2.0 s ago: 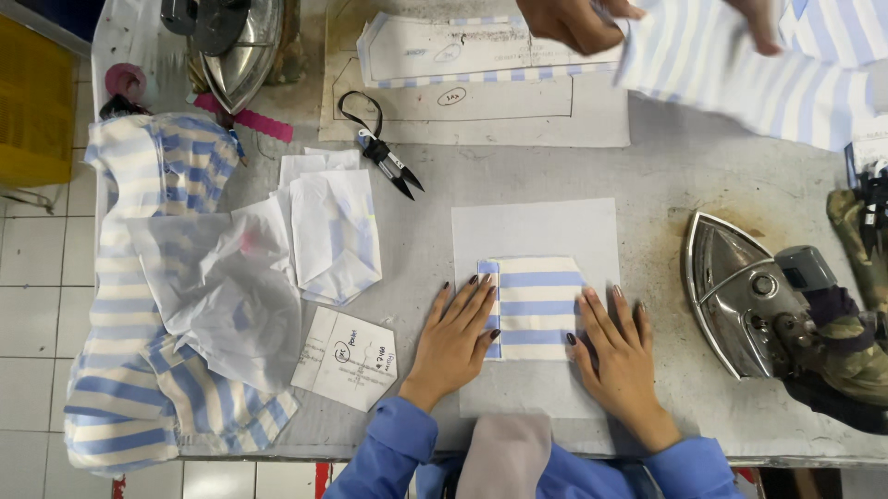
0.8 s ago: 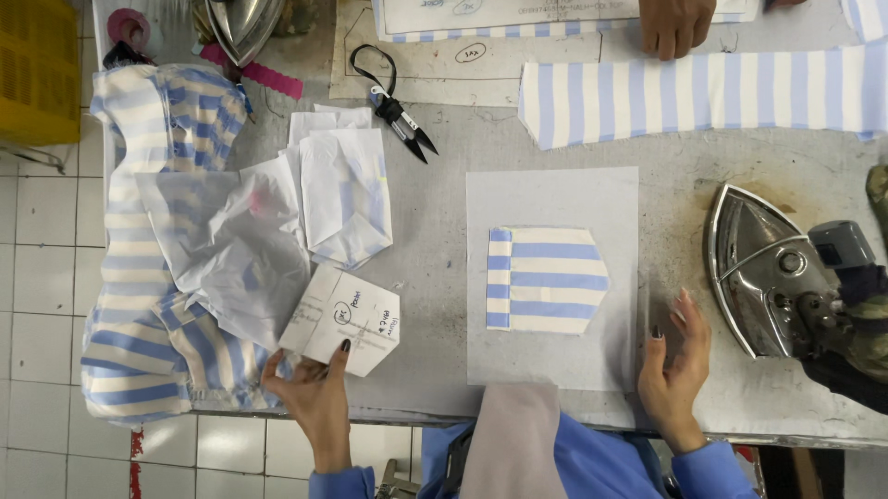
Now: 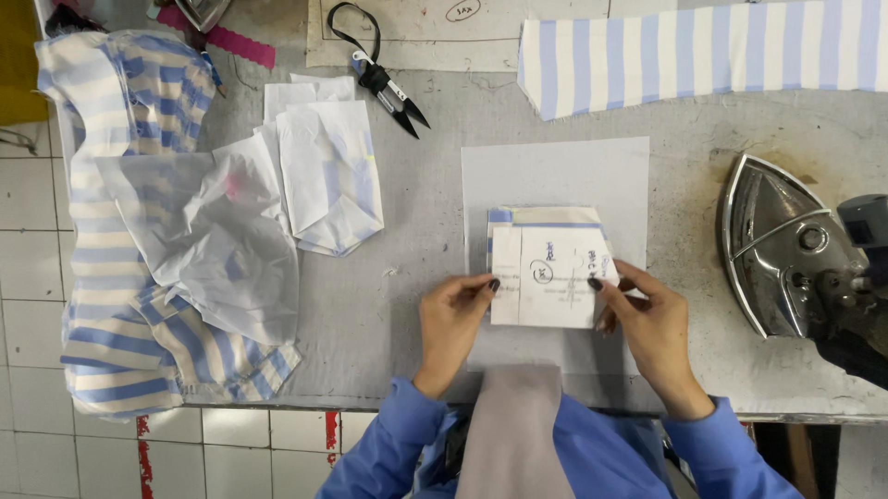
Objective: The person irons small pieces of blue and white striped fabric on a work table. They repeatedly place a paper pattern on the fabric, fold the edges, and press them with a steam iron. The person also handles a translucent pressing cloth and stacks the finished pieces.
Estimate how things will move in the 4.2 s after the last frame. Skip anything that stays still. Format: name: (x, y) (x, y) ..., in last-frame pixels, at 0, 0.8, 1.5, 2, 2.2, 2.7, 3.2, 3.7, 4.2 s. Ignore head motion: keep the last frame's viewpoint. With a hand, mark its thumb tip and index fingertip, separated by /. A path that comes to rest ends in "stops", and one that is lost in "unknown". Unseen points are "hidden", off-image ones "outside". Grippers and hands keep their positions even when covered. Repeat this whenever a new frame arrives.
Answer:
paper pocket pattern: (551, 277) (536, 258) stops
left hand: (495, 290)/(493, 276) (481, 270)/(456, 244) (481, 273)/(460, 244) (480, 272)/(460, 246) (479, 270)/(460, 246) (480, 269)/(461, 247) (480, 269)/(462, 247) stops
right hand: (603, 285)/(607, 264) (592, 267)/(606, 255) stops

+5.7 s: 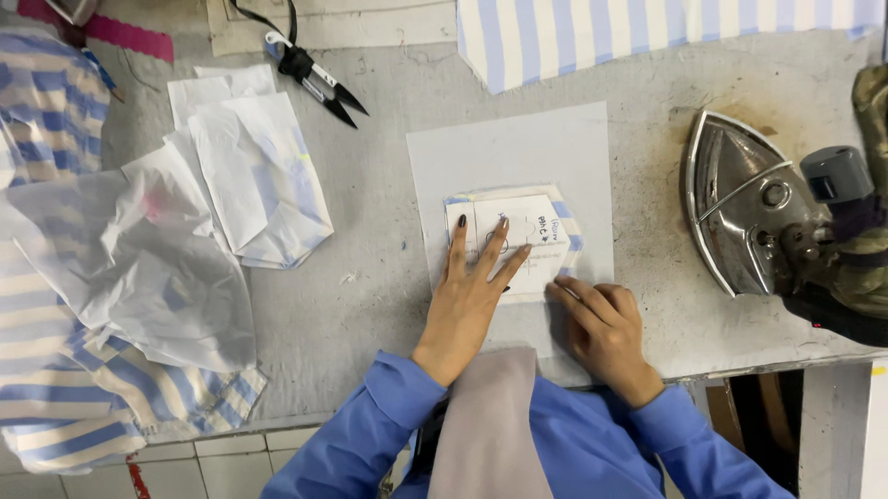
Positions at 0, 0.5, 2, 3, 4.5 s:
smooth translucent pressing sheet: (518, 229) (518, 229) (520, 256) (514, 255) (484, 259)
left hand: (488, 290)/(525, 247) (479, 283)/(524, 239) (477, 253)/(459, 227) (489, 266)/(472, 209) (498, 277)/(531, 248)
right hand: (578, 302)/(551, 286) (581, 165)/(639, 62) (479, 274)/(471, 239) (481, 196)/(460, 149) (545, 255)/(542, 229)

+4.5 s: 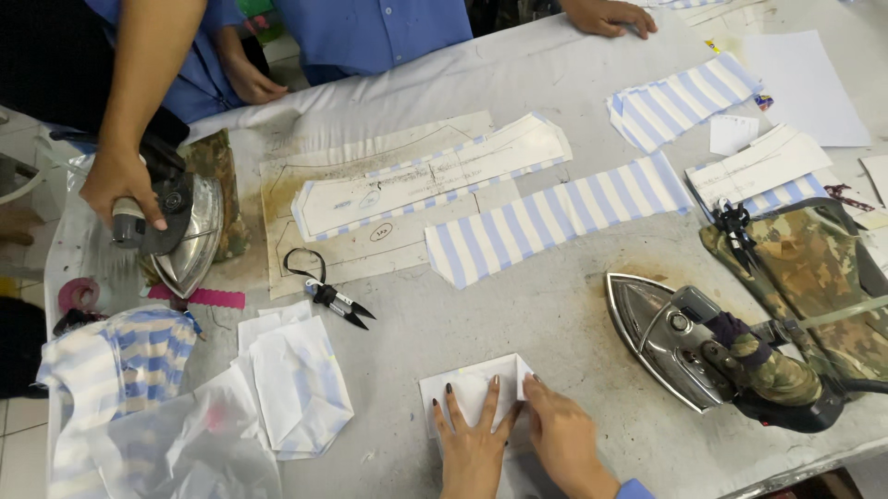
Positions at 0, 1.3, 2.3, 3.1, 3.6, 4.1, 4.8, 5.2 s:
smooth translucent pressing sheet: (483, 416) (478, 415) (493, 424) (501, 450) (510, 437) (494, 430) (497, 436) (496, 438)
steam iron with camouflage-wrapped handle: (701, 347) (701, 347) (604, 394) (493, 359) (498, 352) stops
left hand: (500, 432)/(520, 399) (501, 430)/(502, 392) (490, 439)/(499, 394) (522, 468)/(526, 429) (526, 458)/(538, 417) (505, 454)/(514, 434) (488, 442)/(472, 446) (482, 440)/(474, 434)
right hand: (536, 405)/(527, 382) (518, 420)/(515, 369) (566, 397)/(572, 375) (433, 413)/(412, 371) (574, 430)/(583, 440) (524, 440)/(523, 426) outside/(503, 495) (532, 477)/(530, 489)

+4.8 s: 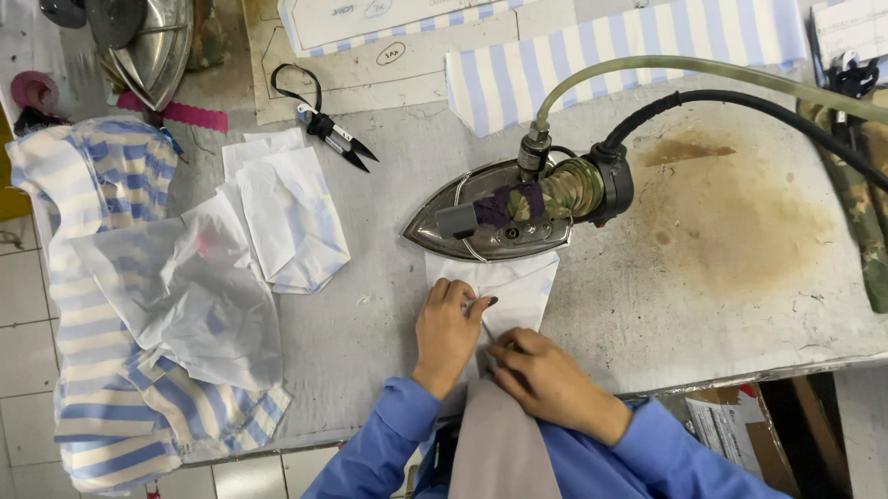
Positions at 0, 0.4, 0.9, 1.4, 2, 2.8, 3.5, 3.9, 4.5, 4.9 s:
smooth translucent pressing sheet: (499, 294) (498, 297) (490, 282) (490, 280) (484, 267) (484, 255) (469, 241) stops
steam iron with camouflage-wrapped handle: (513, 211) (513, 211) (513, 211) (502, 207) (644, 252) (550, 311) (493, 293) stops
left hand: (487, 301)/(470, 303) (481, 298)/(474, 292) (482, 304)/(462, 297) (468, 292)/(455, 303) (475, 288)/(444, 308) (456, 269)/(437, 269) (344, 345)/(341, 332) (337, 348)/(340, 337) stops
right hand: (498, 365)/(496, 349) (527, 337)/(523, 348) (523, 277)/(518, 281) (456, 239)/(468, 204) (634, 306)/(643, 272) (495, 364)/(546, 333) (428, 337)/(477, 308) (432, 332)/(475, 302) (430, 336)/(446, 296) (422, 343)/(443, 300)

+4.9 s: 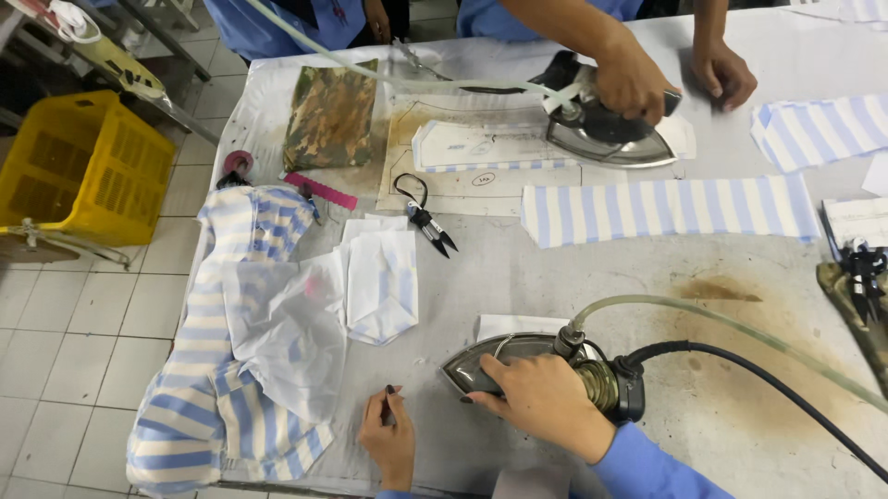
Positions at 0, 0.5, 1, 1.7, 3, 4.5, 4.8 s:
blue and white striped pocket piece: hidden hidden hidden (551, 400) (529, 415) hidden hidden
smooth translucent pressing sheet: (524, 327) (524, 327) (538, 355) (550, 401) (529, 414) (588, 407) (534, 417)
steam iron with camouflage-wrapped handle: (538, 377) (578, 388) (743, 347) (743, 347) (583, 377) (749, 361) (749, 361)
left hand: (389, 394)/(397, 390) (435, 386)/(427, 371) (514, 392)/(471, 330) (530, 451)/(532, 428) (475, 441)/(475, 439) (549, 423)/(548, 413) (516, 481)/(527, 476)
right hand: (472, 399)/(495, 367) (519, 414)/(545, 389) (616, 373)/(627, 343) (584, 426)/(582, 423) (531, 390)/(537, 365) (656, 402)/(612, 420) (595, 396)/(590, 386)

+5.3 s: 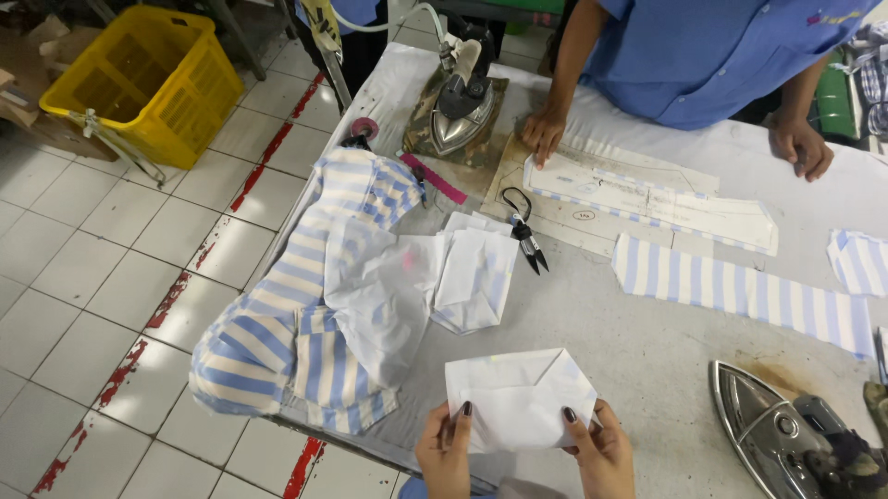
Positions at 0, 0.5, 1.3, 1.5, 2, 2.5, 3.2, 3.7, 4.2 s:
smooth translucent pressing sheet: (520, 401) (505, 390) (523, 383) (525, 382) (567, 391) (557, 324) (478, 272) (463, 248) (463, 248)
paper pocket pattern: hidden hidden hidden hidden (478, 377) (471, 398) (486, 367) stops
crumpled translucent pressing sheet: (382, 298) (382, 298) (382, 298) (382, 298) (382, 298) (382, 298) (382, 298) (378, 298) (409, 288)
left hand: (466, 411)/(460, 407) (444, 389)/(442, 380) (449, 380)/(455, 375) (454, 385)/(455, 371) (467, 396)/(465, 394) (514, 415)/(532, 396) (447, 297)/(445, 267) (357, 308)/(327, 290) (362, 321)/(336, 317)
right hand: (572, 414)/(569, 406) (556, 411)/(557, 401) (576, 414)/(572, 407) (577, 414)/(573, 407) (628, 416)/(623, 400) (594, 364)/(589, 360) (505, 316)/(505, 311) (489, 280)/(504, 263) (418, 340)/(428, 327)

